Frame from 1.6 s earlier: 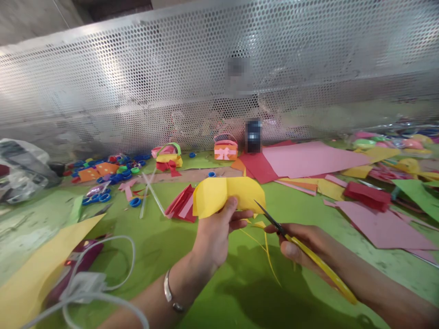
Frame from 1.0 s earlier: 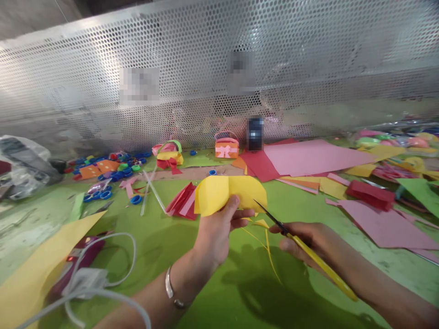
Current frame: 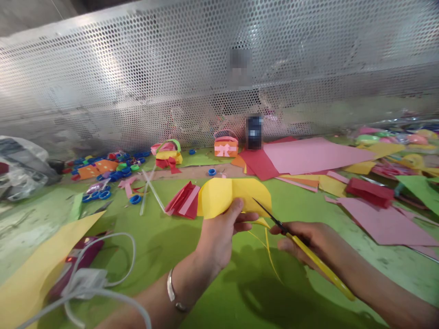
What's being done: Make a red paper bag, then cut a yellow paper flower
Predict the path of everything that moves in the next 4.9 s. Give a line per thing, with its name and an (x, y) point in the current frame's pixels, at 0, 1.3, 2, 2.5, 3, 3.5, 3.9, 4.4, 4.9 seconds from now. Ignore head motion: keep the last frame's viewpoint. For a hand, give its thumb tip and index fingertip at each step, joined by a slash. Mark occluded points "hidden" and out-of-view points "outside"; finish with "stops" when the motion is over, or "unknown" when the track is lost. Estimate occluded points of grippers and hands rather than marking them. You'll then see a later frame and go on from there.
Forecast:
yellow paper flower cutout: (234, 195) (243, 203) (246, 206) (247, 208) (247, 210) (247, 211) (247, 211) (263, 225) (282, 259)
scissors with yellow and red handles: (295, 239) (295, 240) (294, 240) (295, 240) (295, 239) (295, 240) (296, 240) (327, 219) (314, 225)
left hand: (242, 201)/(241, 197) (253, 209)/(253, 207) (258, 211)/(257, 211) (263, 213)/(263, 212) (264, 216)/(266, 215) (265, 217)/(267, 217) (266, 217)/(267, 217) (263, 236)/(262, 238) (288, 262)/(291, 258)
right hand: (272, 245)/(277, 251) (268, 243)/(283, 250) (268, 242)/(280, 251) (268, 242)/(280, 251) (266, 243)/(284, 253) (268, 241)/(276, 253) (267, 242)/(283, 253) (292, 219)/(291, 211) (285, 228)/(281, 213)

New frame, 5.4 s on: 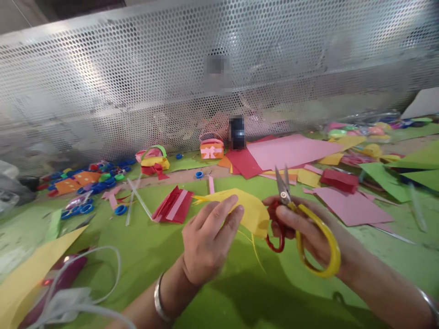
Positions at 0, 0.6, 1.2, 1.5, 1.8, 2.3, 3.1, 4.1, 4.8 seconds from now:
yellow paper flower cutout: (241, 207) (237, 196) (254, 208) (248, 208) (238, 204) (216, 192) (220, 193) (219, 197) (218, 197)
scissors with yellow and red handles: (295, 217) (301, 207) (296, 213) (294, 215) (294, 214) (275, 241) (275, 242) (279, 240) (278, 243)
left hand: (233, 220)/(245, 211) (243, 223)/(252, 216) (260, 222)/(254, 220) (258, 220)/(257, 226) (249, 215)/(247, 217) (229, 203)/(223, 198) (229, 203)/(224, 203) (231, 206)/(229, 207) (228, 206)/(224, 206)
right hand: (273, 209)/(268, 203) (274, 204)/(275, 193) (266, 216)/(268, 202) (265, 214)/(267, 205) (267, 213)/(264, 203) (256, 251)/(247, 220) (254, 245)/(260, 246) (255, 239)/(252, 230) (257, 245)/(258, 237)

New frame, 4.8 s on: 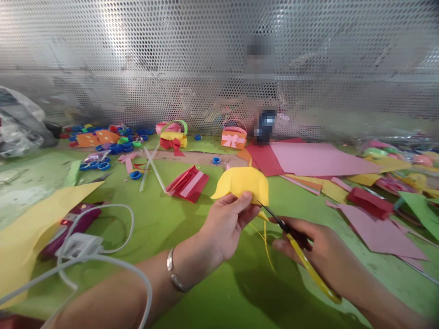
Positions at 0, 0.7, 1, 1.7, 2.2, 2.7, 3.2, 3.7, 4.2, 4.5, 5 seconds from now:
yellow paper flower cutout: (241, 184) (242, 185) (242, 185) (244, 187) (247, 189) (250, 191) (253, 194) (259, 194) (249, 193) (250, 194) (253, 200)
left hand: (249, 195)/(248, 194) (251, 197)/(250, 197) (251, 197)/(249, 197) (253, 199)/(254, 199) (256, 201)/(256, 202) (261, 205)/(259, 206) (266, 207)/(261, 209) (254, 191)/(254, 197) (255, 192)/(247, 192) (257, 195)/(250, 195) (262, 199)/(256, 200)
right hand: (273, 240)/(270, 233) (272, 242)/(264, 227) (272, 238)/(265, 230) (271, 239)/(266, 235) (269, 239)/(266, 233) (269, 239)/(265, 232) (270, 239)/(267, 235) (272, 239)/(267, 237) (269, 240)/(269, 243) (270, 240)/(278, 252) (269, 238)/(278, 249)

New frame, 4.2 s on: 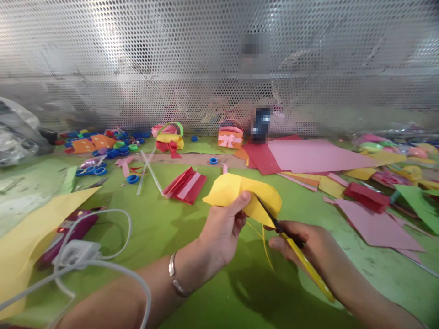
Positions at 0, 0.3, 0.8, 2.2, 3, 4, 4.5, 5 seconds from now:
yellow paper flower cutout: (245, 193) (246, 194) (249, 199) (252, 205) (248, 201) (270, 219) (249, 221) (237, 196)
scissors with yellow and red handles: (289, 241) (290, 242) (289, 241) (289, 241) (288, 243) (321, 227) (304, 228) (291, 236)
left hand: (251, 192)/(244, 192) (253, 194)/(246, 195) (258, 199)/(253, 199) (262, 206)/(258, 206) (254, 202)/(252, 200) (230, 174)/(224, 178) (257, 218)/(242, 228) (237, 192)/(235, 200)
right hand: (266, 239)/(267, 242) (267, 239)/(276, 251) (267, 238)/(276, 247) (270, 239)/(270, 245) (267, 242)/(267, 241) (293, 228)/(286, 221) (280, 223)/(276, 217) (277, 249)/(274, 238)

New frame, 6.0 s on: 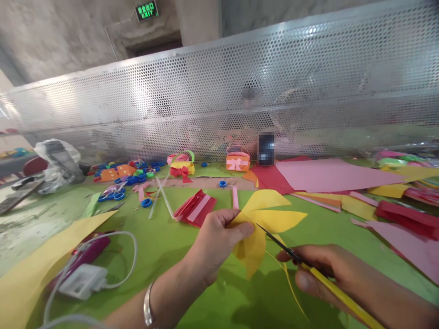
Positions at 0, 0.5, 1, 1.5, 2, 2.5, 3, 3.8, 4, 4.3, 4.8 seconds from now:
yellow paper flower cutout: (259, 222) (256, 219) (255, 217) (257, 221) (257, 221) (257, 223) (262, 230) (266, 233) (266, 233) (266, 235) (273, 249)
scissors with yellow and red handles: (310, 270) (312, 266) (314, 263) (312, 265) (312, 267) (312, 269) (311, 272) (310, 273) (311, 274) (311, 274) (310, 281)
left hand: (258, 226)/(258, 229) (255, 223)/(254, 222) (254, 222)/(252, 221) (256, 223)/(254, 223) (255, 225)/(253, 223) (259, 227)/(256, 223) (263, 235)/(263, 233) (266, 239)/(266, 237) (266, 238)/(265, 236) (269, 240)/(265, 238) (274, 255)/(270, 248)
right hand: (289, 278)/(281, 269) (289, 273)/(277, 266) (291, 270)/(278, 262) (290, 271)/(284, 277) (288, 273)/(282, 272) (285, 279)/(287, 281) (287, 286)/(286, 285) (286, 285)/(282, 283) (284, 283)/(280, 278) (285, 283)/(280, 278) (279, 286)/(259, 257)

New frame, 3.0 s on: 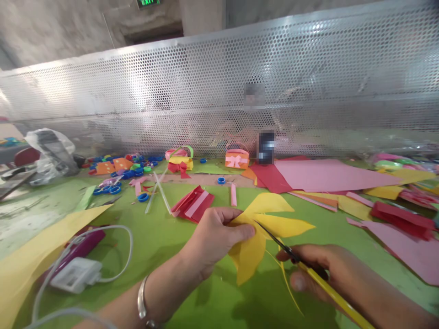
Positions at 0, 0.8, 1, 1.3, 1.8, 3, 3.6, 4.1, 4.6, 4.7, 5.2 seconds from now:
yellow paper flower cutout: (261, 228) (264, 231) (264, 230) (264, 232) (271, 247) (249, 217) (256, 221) (258, 224) (254, 226) (254, 226) (258, 229)
scissors with yellow and red handles: (307, 269) (306, 271) (306, 271) (307, 272) (306, 278) (310, 268) (307, 273) stops
left hand: (262, 232)/(261, 230) (265, 236)/(264, 235) (265, 236)/(263, 233) (268, 237)/(263, 235) (272, 253)/(268, 245) (254, 216)/(249, 214) (259, 222)/(256, 223) (262, 223)/(257, 221) (260, 224)/(252, 218) (258, 223)/(252, 219) (261, 225)/(256, 220)
right hand: (283, 282)/(282, 281) (282, 281)/(278, 279) (280, 279)/(276, 275) (281, 279)/(276, 274) (275, 283)/(256, 254) (284, 276)/(272, 252) (279, 273)/(273, 263) (278, 271)/(276, 264) (282, 276)/(282, 267) unknown

